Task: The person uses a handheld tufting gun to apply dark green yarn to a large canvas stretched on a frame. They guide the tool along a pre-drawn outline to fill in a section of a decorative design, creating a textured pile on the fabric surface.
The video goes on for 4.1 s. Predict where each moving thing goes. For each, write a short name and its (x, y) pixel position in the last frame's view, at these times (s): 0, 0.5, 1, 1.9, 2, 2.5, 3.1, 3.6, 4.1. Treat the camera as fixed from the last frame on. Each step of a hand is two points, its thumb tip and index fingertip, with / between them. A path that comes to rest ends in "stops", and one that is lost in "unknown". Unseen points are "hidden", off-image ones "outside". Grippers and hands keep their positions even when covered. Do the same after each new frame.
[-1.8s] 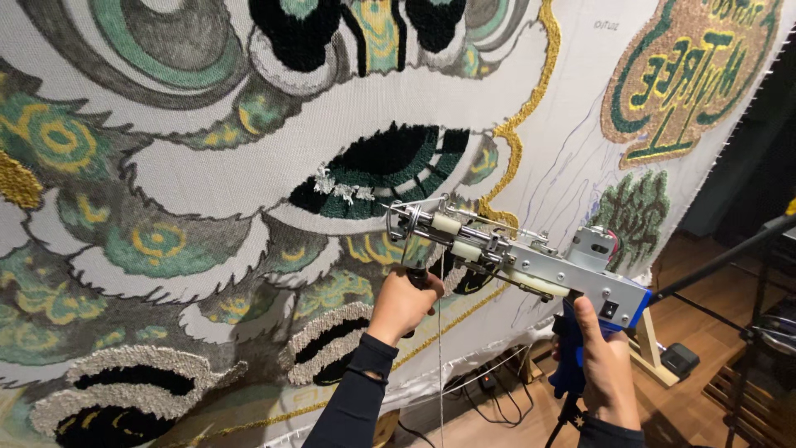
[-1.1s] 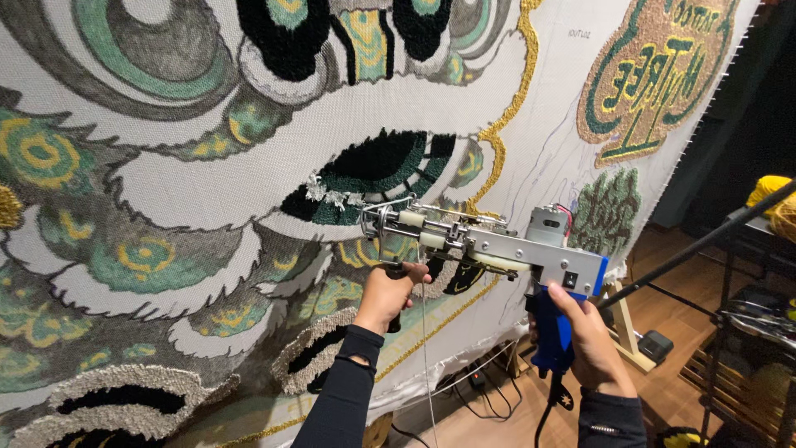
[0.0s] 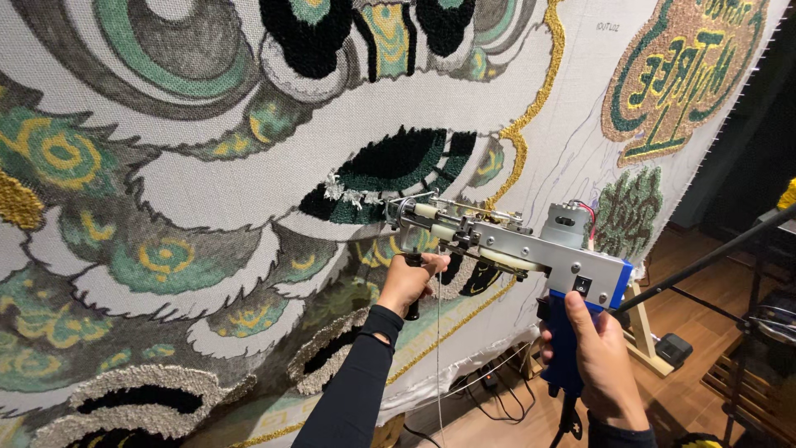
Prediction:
silver and blue tufting gun: (525, 250) (566, 255) (546, 261) (523, 255) (521, 254) (510, 249) (487, 242) (472, 240) (471, 238)
left hand: (444, 258)/(446, 260) (397, 207)/(393, 198) (376, 201)/(369, 199) (372, 204)/(369, 193) (371, 205)/(368, 193) (404, 262)/(398, 269) (381, 260)/(379, 270) (368, 250)/(363, 258) (368, 248)/(362, 261)
right hand: (573, 294)/(550, 309) (628, 310)/(593, 312) (604, 314)/(577, 321) (575, 298)/(551, 313) (572, 299)/(549, 313) (552, 291)/(533, 304) (505, 288)/(501, 304) (476, 292)/(477, 296) (473, 287)/(470, 299)

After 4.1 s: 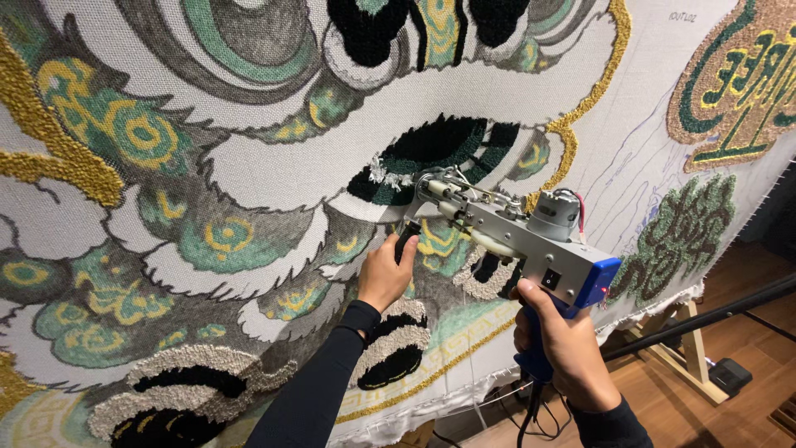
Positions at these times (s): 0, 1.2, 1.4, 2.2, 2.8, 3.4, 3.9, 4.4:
silver and blue tufting gun: (522, 238) (543, 240) (559, 247) (595, 263) (581, 267) (566, 258) (543, 239) (531, 232)
left hand: (415, 241)/(406, 254) (432, 247)/(425, 254) (465, 250)/(453, 247) (496, 270)/(492, 274) (487, 274)/(486, 275) (482, 266)/(480, 264) (466, 254)/(466, 258) (458, 244)/(457, 244)
right hand: (524, 286)/(519, 298) (549, 288)/(532, 295) (577, 297)/(563, 308) (641, 326)/(598, 317) (615, 323)/(592, 335) (591, 308)/(587, 328) (553, 293)/(548, 299) (542, 275)/(532, 292)

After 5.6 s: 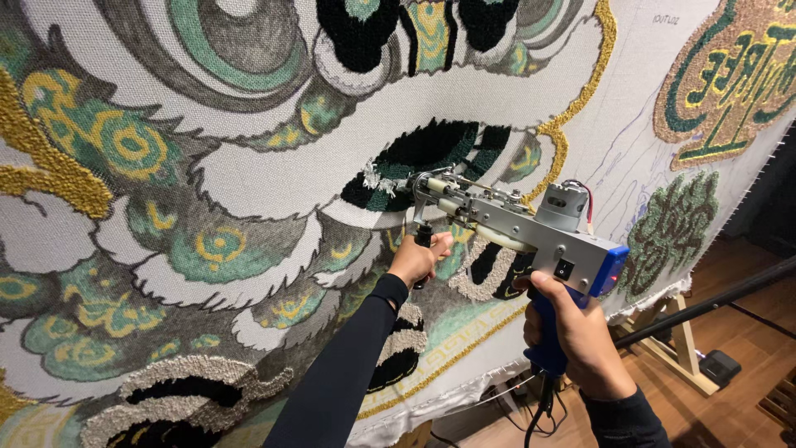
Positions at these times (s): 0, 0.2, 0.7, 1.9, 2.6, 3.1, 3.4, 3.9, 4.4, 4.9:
silver and blue tufting gun: (529, 231) (537, 233) (589, 241) (576, 249) (561, 242) (521, 232) (522, 232) (525, 233) (531, 233) (577, 235)
left hand: (451, 238)/(449, 234) (460, 242)/(452, 232) (488, 256)/(494, 258) (476, 268)/(483, 264) (470, 259)/(471, 255) (440, 235)/(444, 241) (439, 233)/(443, 241) (442, 232)/(446, 243) (445, 231)/(447, 237) (483, 246)/(490, 242)
right hand: (539, 277)/(524, 290) (551, 280)/(542, 296) (633, 292)/(621, 317) (616, 300)/(575, 307) (586, 288)/(567, 303) (527, 280)/(522, 293) (531, 276)/(523, 291) (535, 279)/(528, 291) (540, 280)/(530, 296) (613, 283)/(578, 294)

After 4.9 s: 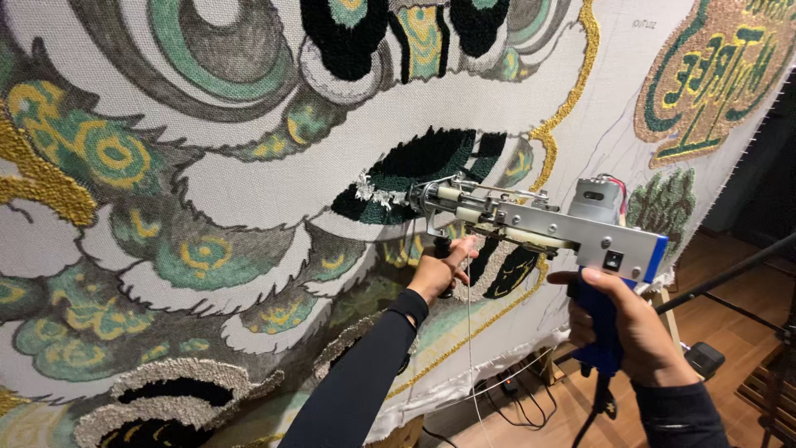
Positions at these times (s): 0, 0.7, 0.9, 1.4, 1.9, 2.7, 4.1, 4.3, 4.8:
silver and blue tufting gun: (556, 228) (569, 236) (560, 236) (553, 234) (519, 232) (513, 226) (543, 229) (564, 234) (579, 243)
left hand: (468, 242)/(474, 238) (477, 255)/(472, 257) (475, 257)/(469, 257) (468, 255)/(463, 255) (443, 247)/(443, 248) (435, 234)/(431, 238) (462, 242)/(456, 230) (479, 251)/(482, 249) (487, 262)/(486, 260)
right hand: (589, 273)/(557, 285) (609, 283)/(566, 286) (599, 284)/(562, 289) (585, 279)/(580, 308) (533, 279)/(522, 288) (523, 270)/(518, 285) (566, 273)/(554, 289) (602, 279)/(596, 311) (620, 294)/(576, 295)

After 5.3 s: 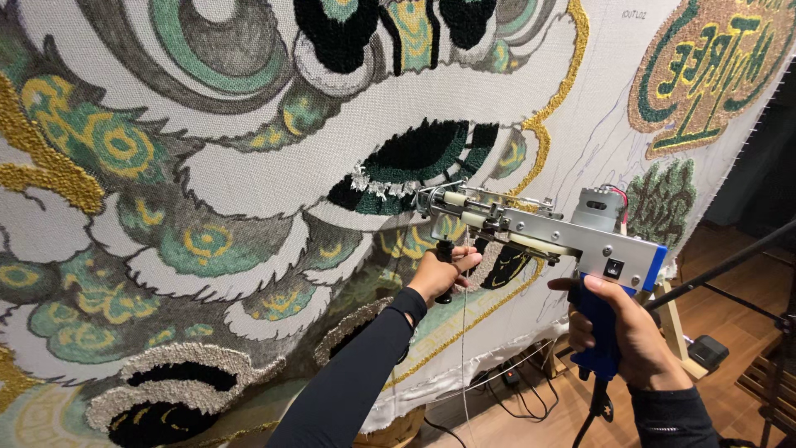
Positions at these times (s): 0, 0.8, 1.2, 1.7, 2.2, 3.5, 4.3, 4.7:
silver and blue tufting gun: (557, 234) (520, 222) (510, 217) (511, 217) (517, 218) (557, 233) (532, 225) (503, 219)
left hand: (478, 257)/(475, 252) (448, 243)/(447, 248) (440, 229)/(439, 231) (440, 225)/(438, 230) (444, 228)/(442, 224) (472, 257)/(472, 256) (454, 245)/(454, 245) (433, 233)/(434, 233)
right hand: (591, 281)/(554, 289) (534, 264)/(528, 276) (521, 257)/(515, 276) (520, 255)/(512, 275) (527, 257)/(513, 273) (595, 278)/(555, 283) (554, 269)/(555, 290) (513, 260)/(503, 271)

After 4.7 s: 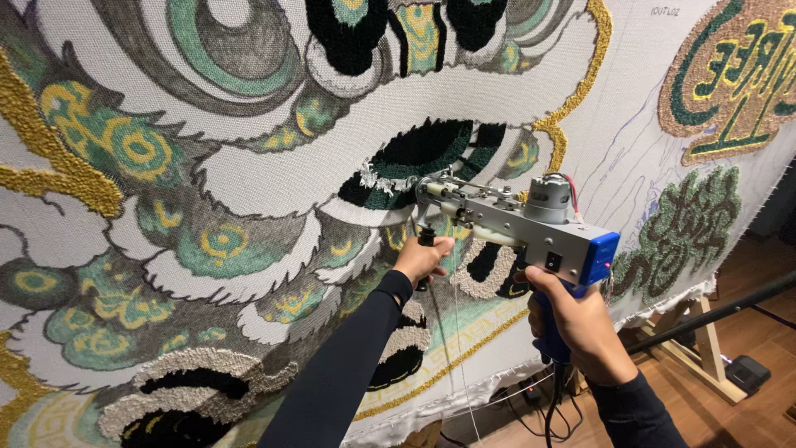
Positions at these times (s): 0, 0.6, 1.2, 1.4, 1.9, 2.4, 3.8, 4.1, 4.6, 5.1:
silver and blue tufting gun: (522, 229) (527, 227) (538, 226) (552, 231) (605, 245) (579, 243) (532, 225) (533, 225) (541, 228) (589, 242)
left hand: (451, 241)/(451, 241) (448, 235)/(445, 238) (460, 238)/(456, 234) (472, 240)/(469, 231) (498, 258)/(498, 262) (488, 260)/(485, 262) (457, 230)/(456, 234) (458, 231)/(458, 234) (465, 234)/(464, 229) (489, 255)/(500, 254)
right hand: (532, 272)/(521, 283) (536, 265)/(526, 282) (551, 268)/(551, 287) (572, 276)/(571, 297) (648, 297)/(598, 293) (616, 289)/(571, 294) (542, 265)/(537, 283) (542, 266)/(530, 283) (554, 274)/(539, 287) (634, 292)/(587, 290)

